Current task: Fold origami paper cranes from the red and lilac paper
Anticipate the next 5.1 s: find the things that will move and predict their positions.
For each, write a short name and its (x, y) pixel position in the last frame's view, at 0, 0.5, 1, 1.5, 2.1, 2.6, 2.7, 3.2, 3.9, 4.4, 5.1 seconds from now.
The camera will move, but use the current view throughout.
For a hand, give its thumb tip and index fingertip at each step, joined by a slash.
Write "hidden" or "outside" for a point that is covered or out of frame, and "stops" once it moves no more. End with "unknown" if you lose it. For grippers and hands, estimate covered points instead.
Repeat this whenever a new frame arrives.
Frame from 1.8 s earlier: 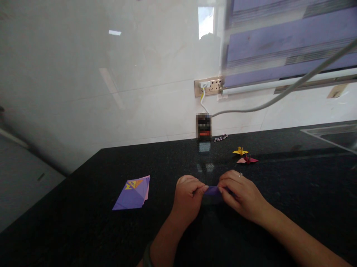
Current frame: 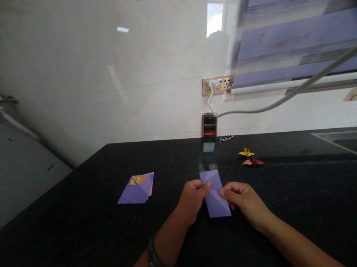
folded lilac origami paper: (215, 194) (209, 193) (211, 184) (213, 186) (212, 187) (216, 190) (216, 190) (217, 191) (219, 197) (214, 194) (216, 194)
left hand: (211, 182)/(216, 189) (203, 176)/(209, 177) (206, 177)/(214, 177) (216, 185)/(219, 182) (213, 184)/(219, 183) (215, 185)/(222, 186) (215, 185)/(221, 185) (217, 186)/(222, 188) (214, 191)/(216, 197) (210, 186)/(211, 192) (211, 188)/(214, 194)
right hand: (219, 191)/(225, 200) (227, 196)/(216, 191) (222, 188)/(221, 193) (220, 188)/(223, 196) (221, 188)/(224, 196) (223, 185)/(224, 192) (223, 185)/(225, 191) (224, 185)/(223, 189) (224, 187)/(224, 194) (228, 187)/(228, 202) (221, 190)/(222, 198)

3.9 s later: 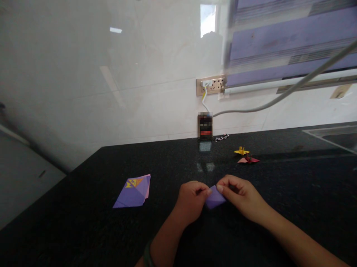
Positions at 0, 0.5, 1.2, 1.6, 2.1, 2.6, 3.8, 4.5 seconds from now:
folded lilac origami paper: (215, 197) (210, 194) (212, 194) (210, 192) (212, 195) (209, 190) (214, 199) (223, 200)
left hand: (210, 190)/(212, 196) (206, 186)/(207, 192) (207, 187)/(210, 193) (205, 185)/(207, 190) (208, 188)/(210, 194) (203, 183)/(205, 187) (212, 189)/(213, 193) (216, 195)/(217, 198)
right hand: (220, 186)/(220, 193) (223, 186)/(223, 201) (216, 190)/(218, 198) (217, 189)/(218, 196) (215, 189)/(216, 198) (216, 188)/(216, 194) (217, 190)/(217, 197) (220, 185)/(221, 192)

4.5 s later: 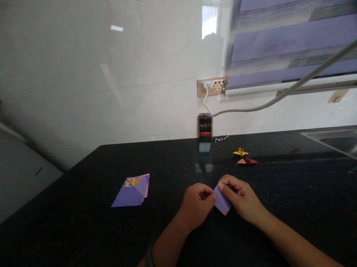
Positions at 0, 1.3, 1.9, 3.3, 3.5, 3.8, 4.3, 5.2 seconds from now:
folded lilac origami paper: (222, 200) (208, 188) (213, 191) (220, 199) (214, 191) (213, 190) (212, 184) (212, 184)
left hand: (215, 195)/(216, 198) (202, 181)/(205, 184) (205, 181)/(211, 191) (214, 194)/(213, 205) (209, 187)/(210, 200) (208, 186)/(209, 199) (206, 182)/(207, 194) (207, 184)/(209, 192)
right hand: (220, 185)/(220, 192) (223, 177)/(220, 185) (218, 184)/(218, 194) (217, 184)/(219, 195) (217, 183)/(218, 195) (218, 183)/(228, 194) (214, 189)/(219, 200) (213, 192)/(219, 199)

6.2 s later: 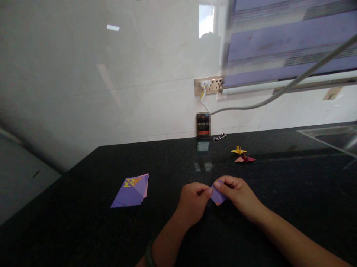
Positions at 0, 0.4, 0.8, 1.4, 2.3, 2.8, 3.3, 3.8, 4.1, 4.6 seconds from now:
folded lilac origami paper: (218, 194) (217, 191) (210, 182) (216, 193) (210, 197) (209, 195) (203, 196) (201, 193) stops
left hand: (212, 190)/(216, 195) (210, 187)/(214, 194) (203, 180)/(207, 186) (207, 181)/(213, 180) (209, 190)/(212, 193) (207, 186)/(211, 192) (203, 184)/(208, 188) (201, 182)/(206, 186) (201, 182)/(205, 183) (201, 181)/(205, 182)
right hand: (215, 184)/(215, 191) (217, 181)/(221, 193) (219, 177)/(224, 189) (217, 182)/(219, 197) (215, 187)/(212, 189) (216, 185)/(212, 183) (219, 192)/(207, 186) (216, 199)/(204, 185) stops

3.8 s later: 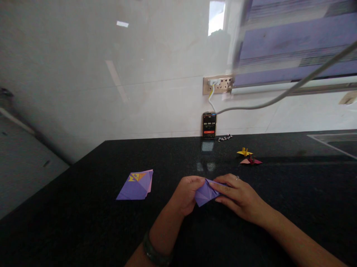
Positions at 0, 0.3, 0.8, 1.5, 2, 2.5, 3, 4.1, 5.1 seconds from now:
folded lilac origami paper: (206, 192) (205, 192) (205, 192) (211, 197) (212, 196) (212, 196) (212, 198) stops
left hand: (207, 181)/(211, 185) (206, 181)/(210, 182) (207, 180)/(210, 181) (214, 186)/(213, 188) (211, 186)/(213, 188) (210, 184)/(213, 188) (213, 189)/(215, 186) (211, 187)/(215, 192) (212, 187)/(215, 192)
right hand: (221, 199)/(210, 184) (220, 199)/(208, 185) (221, 199)/(208, 186) (219, 189)/(217, 187) (219, 188)/(221, 197) (218, 188)/(221, 197) (218, 188)/(219, 195) (220, 188)/(216, 191) (220, 189)/(213, 189)

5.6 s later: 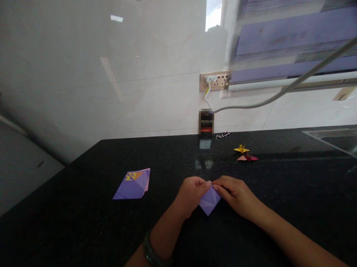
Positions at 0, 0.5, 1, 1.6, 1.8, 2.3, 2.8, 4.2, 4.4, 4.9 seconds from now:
folded lilac origami paper: (209, 199) (210, 199) (210, 200) (212, 199) (209, 194) (209, 191) (212, 194) (213, 186) (213, 187) (206, 189)
left hand: (211, 183)/(210, 190) (212, 185)/(211, 189) (211, 184)/(211, 189) (213, 188)/(213, 191) (209, 183)/(208, 187) (206, 179)/(205, 183) (210, 182)/(210, 188) (208, 180)/(209, 184) (208, 180)/(210, 185) (204, 179)/(207, 183)
right hand: (216, 187)/(210, 189) (216, 187)/(210, 191) (216, 187)/(208, 188) (217, 189)/(216, 195) (221, 186)/(221, 191) (217, 181)/(219, 189) (215, 186)/(223, 195) (219, 181)/(215, 179) (219, 181)/(214, 176) (221, 191)/(207, 185)

